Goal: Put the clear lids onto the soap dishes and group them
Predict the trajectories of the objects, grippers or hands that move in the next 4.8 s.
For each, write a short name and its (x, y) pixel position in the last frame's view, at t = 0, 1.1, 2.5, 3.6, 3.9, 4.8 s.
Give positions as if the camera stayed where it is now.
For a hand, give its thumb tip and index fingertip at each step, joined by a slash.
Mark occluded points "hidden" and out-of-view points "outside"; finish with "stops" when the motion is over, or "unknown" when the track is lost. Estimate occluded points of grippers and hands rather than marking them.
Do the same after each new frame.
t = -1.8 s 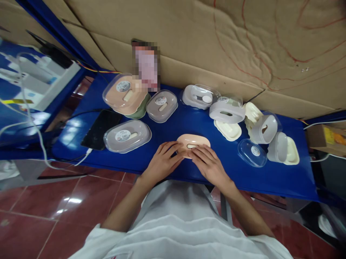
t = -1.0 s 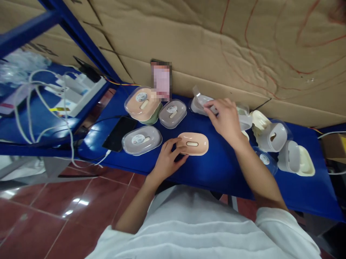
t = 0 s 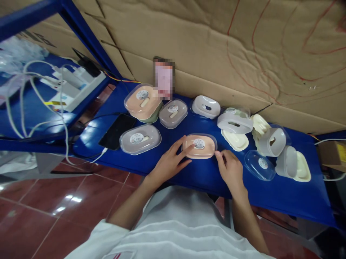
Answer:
peach soap dish: (198, 147) (176, 111) (171, 109) stops
clear lid with sticker: (200, 145) (176, 108) (171, 107) stops
grey soap dish: (235, 122) (235, 122) (235, 122) (204, 147) (205, 138) (210, 135)
cream soap dish base: (235, 140) (235, 140) (235, 140) (233, 134) (231, 134) (209, 143)
left hand: (188, 160)/(194, 145) (178, 122)/(170, 109) (184, 86)/(174, 78) (209, 146)/(206, 142) (202, 150)/(207, 136) (204, 146)/(209, 137)
right hand: (217, 153)/(217, 158) (204, 163)/(208, 146) (206, 163)/(205, 149) (225, 137)/(226, 133) (226, 142)/(223, 135) (210, 150)/(207, 137)

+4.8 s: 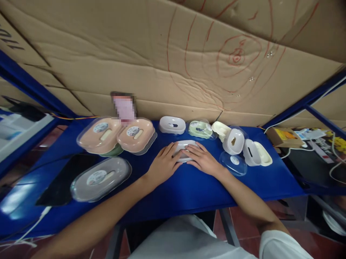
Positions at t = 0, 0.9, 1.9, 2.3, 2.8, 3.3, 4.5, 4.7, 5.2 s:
grey soap dish: (185, 150) (184, 153) (182, 156) (182, 155) (176, 165) (172, 170) (96, 173) stops
clear lid with sticker: (200, 127) (196, 134) (182, 153) (181, 152) (176, 162) (171, 167) (95, 170) stops
green soap dish: (200, 130) (200, 130) (200, 130) (200, 130) (200, 130) (200, 130) (183, 156) (181, 152) (175, 153)
grey soap dish: (172, 125) (172, 125) (172, 125) (172, 125) (172, 125) (172, 125) (172, 125) (172, 125) (182, 132)
left hand: (180, 162)/(184, 152) (179, 164)/(180, 149) (177, 166)/(179, 146) (176, 165)/(178, 147) (174, 175)/(172, 157) (167, 183)/(166, 166) (180, 164)/(182, 157) (178, 160)/(179, 155) (172, 161)/(174, 157)
right hand: (188, 164)/(181, 153) (201, 148)/(202, 138) (187, 166)/(182, 152) (187, 167)/(180, 154) (190, 168)/(177, 168) (188, 171)/(184, 156) (198, 154)/(192, 150) (193, 138)/(186, 134) (191, 137)/(189, 135)

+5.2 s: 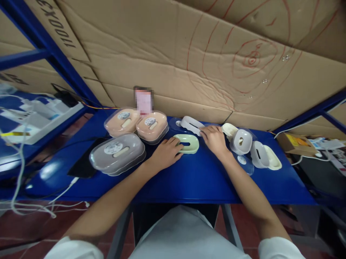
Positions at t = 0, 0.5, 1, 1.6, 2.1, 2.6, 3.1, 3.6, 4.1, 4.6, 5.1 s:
green soap dish: (185, 144) (181, 140) (180, 131) (190, 152) (187, 149) (183, 145) (191, 151) (189, 153) (190, 154) (187, 141) (200, 130)
cream soap dish base: (230, 130) (230, 129) (193, 155) (191, 158) (187, 149) hidden hidden hidden hidden hidden hidden
clear lid with sticker: (211, 130) (216, 131) (216, 131) (216, 131) (216, 131) (210, 143) (214, 141) (191, 150) (190, 152) (187, 139) (200, 128)
grey soap dish: (192, 126) (197, 129) (197, 129) (197, 129) (197, 129) (197, 129) (197, 129) (197, 129) (197, 129) (212, 143) (189, 155)
left hand: (181, 153)/(183, 149) (182, 149)/(180, 146) (177, 138)/(174, 136) (189, 164)/(191, 157) (183, 159)/(182, 156) (178, 154)/(179, 152) (183, 159)/(188, 150) (185, 161)/(192, 141) (184, 164)/(188, 146) (184, 150)/(186, 144) (190, 162)/(192, 155)
right hand: (200, 133)/(199, 130) (228, 132)/(228, 132) (195, 164)/(192, 159) (193, 163)/(189, 150) (202, 147)/(198, 137) (205, 148)/(205, 137) (209, 150)/(211, 134) (189, 164)/(184, 150) (199, 154)/(193, 140) (202, 148)/(204, 146) (200, 157)/(192, 153)

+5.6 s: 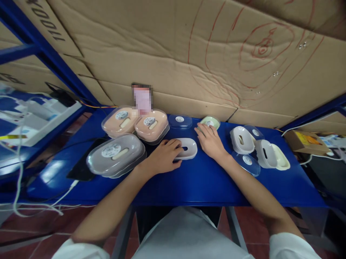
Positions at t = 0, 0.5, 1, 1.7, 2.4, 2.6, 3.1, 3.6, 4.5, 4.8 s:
grey soap dish: (184, 149) (183, 149) (183, 145) (184, 135) (190, 148) (191, 151) (189, 146) (190, 153) (189, 150) (189, 153)
clear lid with sticker: (247, 163) (247, 163) (247, 163) (247, 163) (247, 163) (247, 163) (247, 163) (229, 173) (189, 148) (188, 151)
cream soap dish base: (249, 139) (249, 139) (249, 139) (224, 140) (193, 154) (193, 156) (187, 146) (186, 154) hidden hidden
grey soap dish: (242, 140) (242, 137) (225, 145) (218, 142) stops
left hand: (179, 160)/(183, 153) (179, 160)/(182, 153) (178, 155)/(182, 149) (184, 144)/(185, 138) (193, 158)/(191, 150) (193, 166)/(194, 153) (183, 157)/(187, 153) (186, 164)/(189, 150) (186, 162)/(189, 144) (183, 163)/(187, 147)
right hand: (200, 137)/(194, 129) (224, 140)/(231, 128) (231, 151)/(224, 143) (219, 144)/(220, 136) (198, 160)/(196, 144) (197, 162)/(192, 150) (205, 155)/(201, 142) (232, 187)/(230, 174) (196, 162)/(190, 149) (200, 150)/(193, 142)

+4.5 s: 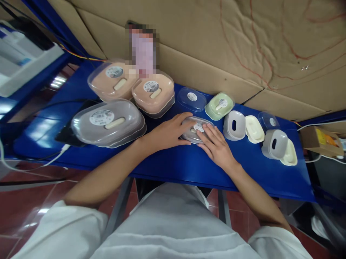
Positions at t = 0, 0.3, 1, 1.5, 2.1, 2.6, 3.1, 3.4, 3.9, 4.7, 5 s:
grey soap dish: (196, 131) (195, 135) (194, 142) (206, 114) (199, 103) stops
clear lid with sticker: (192, 99) (192, 99) (212, 127) (224, 141) (195, 132) (193, 127) (190, 123) (190, 123) (190, 123) (189, 121) (207, 132)
clear lid with sticker: (196, 129) (195, 132) (194, 140) (208, 112) (201, 99) stops
grey soap dish: (235, 125) (235, 125) (235, 125) (248, 136) (228, 136) (228, 136) (223, 132) (222, 131) (205, 142) (206, 143) (204, 138)
cream soap dish base: (254, 129) (254, 129) (254, 129) (254, 129) (256, 127) (230, 172) (207, 155) (205, 148) (204, 152) (206, 144) hidden
left hand: (190, 143)/(197, 124) (187, 143)/(194, 127) (183, 152)/(191, 133) (203, 129)/(209, 113) (197, 144)/(196, 133) (193, 137)/(193, 125) (198, 163)/(194, 154) (195, 158)/(188, 150) (196, 152)/(197, 149) (188, 131)/(194, 122) (201, 143)/(207, 131)
right hand: (201, 145)/(197, 130) (209, 133)/(202, 123) (220, 151)/(216, 138) (240, 151)/(244, 138) (245, 136)/(251, 127) (225, 186)/(223, 174) (218, 141)/(216, 132) (223, 145)/(220, 135) (208, 157)/(201, 149) (209, 158)/(203, 152) (207, 152)/(204, 147)

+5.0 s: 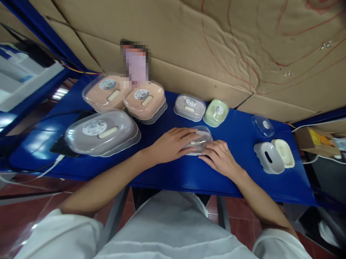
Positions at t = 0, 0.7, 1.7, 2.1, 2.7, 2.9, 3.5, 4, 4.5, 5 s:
clear lid with sticker: (196, 138) (198, 136) (199, 136) (206, 102) stops
grey soap dish: (197, 144) (198, 138) (199, 138) (205, 105) stops
clear lid with sticker: (263, 126) (263, 126) (263, 126) (263, 126) (257, 127) (234, 136) (205, 138) (189, 137) (172, 129) (167, 129)
grey soap dish: (269, 158) (269, 158) (269, 158) (269, 158) (269, 158) (269, 158) (269, 158) (269, 158) (236, 148) (208, 141)
cream soap dish base: (283, 153) (283, 153) (283, 153) (283, 153) (283, 153) (283, 153) (284, 154) (253, 182) (194, 157) (199, 147)
left hand: (194, 149)/(199, 137) (193, 146)/(200, 134) (190, 145)/(199, 134) (190, 138)/(197, 124) (193, 146)/(201, 139) (194, 149)/(202, 143) (195, 162)/(207, 150) (185, 147)/(193, 140) (176, 140)/(181, 134) (187, 150)/(201, 140)
right hand: (201, 157)/(198, 152) (203, 152)/(207, 130) (203, 152)/(207, 131) (209, 117)/(218, 97) (239, 127)/(249, 121) (235, 142)/(237, 134) (273, 145)/(277, 136) (245, 192)/(257, 179) (230, 161)/(234, 144) (216, 152)/(212, 144)

